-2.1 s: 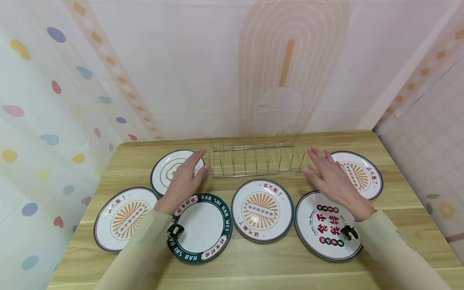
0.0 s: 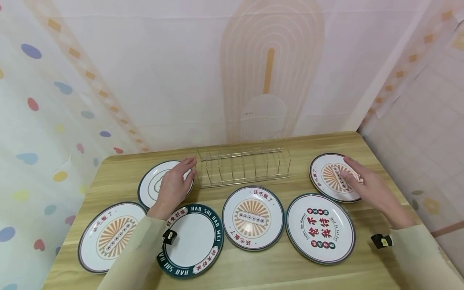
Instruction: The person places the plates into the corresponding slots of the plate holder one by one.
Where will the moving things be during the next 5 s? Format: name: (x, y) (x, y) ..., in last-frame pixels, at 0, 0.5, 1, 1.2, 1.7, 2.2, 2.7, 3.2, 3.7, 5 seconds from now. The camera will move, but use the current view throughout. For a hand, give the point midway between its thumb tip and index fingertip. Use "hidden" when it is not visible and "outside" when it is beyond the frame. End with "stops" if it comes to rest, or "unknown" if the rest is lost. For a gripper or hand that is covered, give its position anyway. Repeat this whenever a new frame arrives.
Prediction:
white plate with orange sunburst: (338, 178) (338, 178) (338, 178) (338, 178) (338, 178) (336, 176) (337, 174) (338, 169) (336, 158) (324, 143)
right hand: (331, 164) (347, 172) (355, 180) (355, 182) (354, 179) (348, 184) (347, 182) (350, 174) (349, 164) (335, 153)

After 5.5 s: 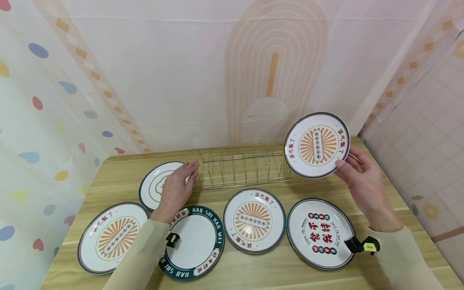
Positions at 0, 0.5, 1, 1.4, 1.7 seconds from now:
white plate with orange sunburst: (318, 145) (309, 147) (303, 148) (297, 146) (294, 148)
right hand: (326, 153) (316, 153) (309, 152) (299, 151) (295, 153)

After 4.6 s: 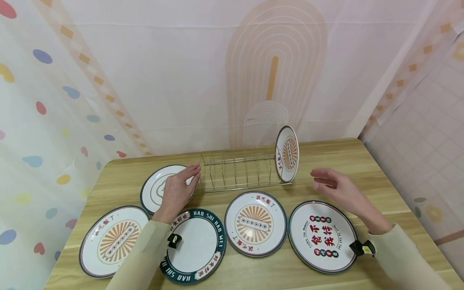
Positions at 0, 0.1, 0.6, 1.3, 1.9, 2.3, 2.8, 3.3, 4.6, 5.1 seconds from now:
white plate with large red Chinese characters: (323, 236) (323, 236) (323, 236) (323, 236) (324, 236) (325, 235) (326, 236) (328, 225) (327, 183) (321, 163)
right hand: (300, 178) (303, 183) (313, 197) (322, 206) (320, 209) (321, 211) (328, 213) (334, 203) (348, 177) (338, 165)

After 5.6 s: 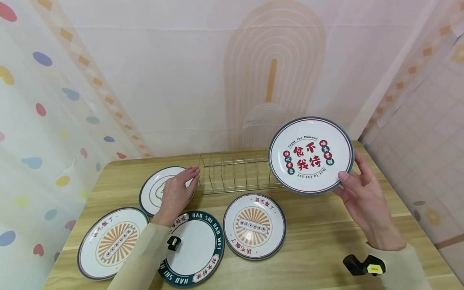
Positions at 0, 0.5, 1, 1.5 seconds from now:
white plate with large red Chinese characters: (311, 155) (309, 149) (304, 151) (296, 159)
right hand: (330, 160) (322, 158) (313, 160) (300, 166)

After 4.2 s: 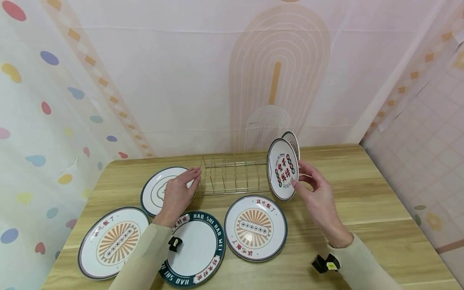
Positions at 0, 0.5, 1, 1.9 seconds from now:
white plate with large red Chinese characters: (283, 169) (281, 165) (278, 162) (278, 161)
right hand: (284, 171) (280, 167) (275, 164) (272, 168)

